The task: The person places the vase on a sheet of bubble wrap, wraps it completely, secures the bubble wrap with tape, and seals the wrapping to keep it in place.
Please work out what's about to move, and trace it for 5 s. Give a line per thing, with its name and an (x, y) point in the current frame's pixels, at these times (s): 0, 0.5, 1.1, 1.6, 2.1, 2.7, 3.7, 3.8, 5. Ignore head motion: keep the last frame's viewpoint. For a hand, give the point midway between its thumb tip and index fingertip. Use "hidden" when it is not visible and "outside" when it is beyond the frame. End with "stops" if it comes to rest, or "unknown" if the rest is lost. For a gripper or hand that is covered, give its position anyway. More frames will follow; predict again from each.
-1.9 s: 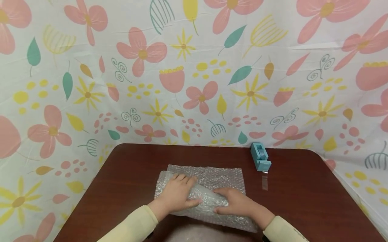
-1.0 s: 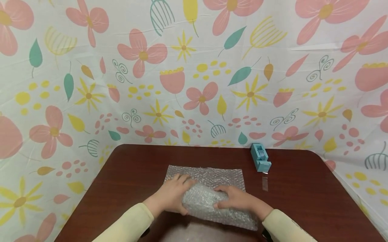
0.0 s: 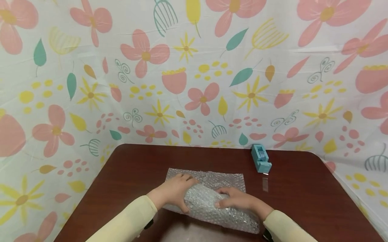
vase wrapped in bubble wrap: (209, 204) (209, 205) (209, 203) (210, 199) (210, 198) (209, 197) (207, 194) (207, 193) (209, 189)
left hand: (201, 196) (201, 197) (202, 194) (203, 190) (203, 190) (203, 189) (204, 183) (204, 183) (210, 179)
right hand: (219, 200) (219, 200) (220, 197) (222, 192) (223, 192) (223, 187) (222, 196) (222, 195) (223, 190)

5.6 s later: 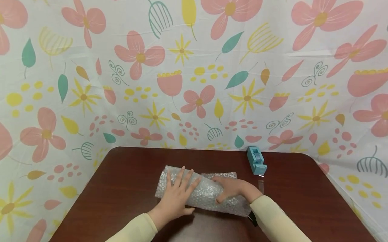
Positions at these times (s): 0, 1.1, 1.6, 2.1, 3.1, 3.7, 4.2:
left hand: (205, 194) (202, 194) (201, 197) (201, 197) (201, 190) (203, 185) (204, 183)

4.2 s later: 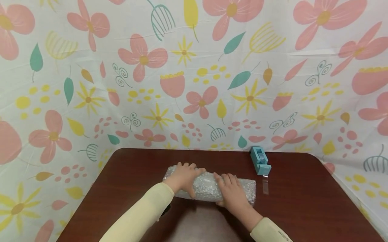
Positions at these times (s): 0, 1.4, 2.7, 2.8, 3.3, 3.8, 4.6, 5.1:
vase wrapped in bubble wrap: (209, 186) (209, 184) (208, 181) (209, 180) (208, 180) (208, 178) (207, 177) (208, 185)
right hand: (222, 189) (222, 187) (222, 182) (223, 182) (223, 181) (222, 180) (222, 180) (223, 186)

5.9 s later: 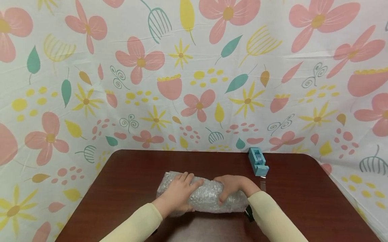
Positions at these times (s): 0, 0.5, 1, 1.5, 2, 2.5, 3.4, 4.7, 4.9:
vase wrapped in bubble wrap: (206, 195) (206, 192) (205, 191) (206, 190) (206, 188) (206, 187) (205, 186) (205, 182) (205, 181)
left hand: (206, 195) (205, 192) (206, 191) (206, 189) (207, 187) (207, 185) (206, 194) (204, 185) (204, 184)
right hand: (221, 196) (217, 195) (222, 187) (221, 194) (223, 190) (223, 188) (222, 186) (222, 183) (222, 183)

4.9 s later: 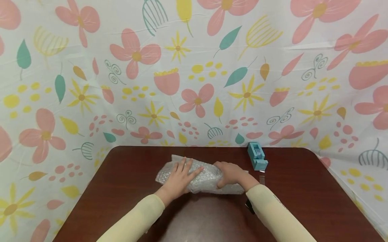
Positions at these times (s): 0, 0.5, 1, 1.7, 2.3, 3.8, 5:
vase wrapped in bubble wrap: (204, 177) (203, 179) (203, 186) (202, 186) (202, 186) (202, 184) (202, 181)
right hand: (221, 179) (220, 180) (218, 185) (217, 182) (217, 185) (215, 189) (219, 183)

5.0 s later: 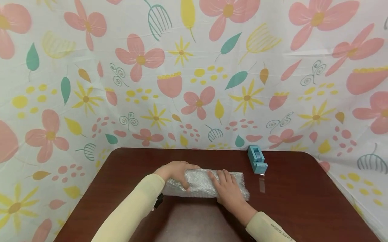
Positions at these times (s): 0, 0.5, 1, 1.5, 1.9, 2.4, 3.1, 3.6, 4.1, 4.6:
left hand: (201, 179) (201, 177) (200, 175) (198, 174) (197, 174) (200, 174) (199, 171) stops
right hand: (219, 185) (219, 184) (218, 183) (219, 182) (218, 182) (217, 180) (213, 176) (220, 170) (226, 165) (228, 168)

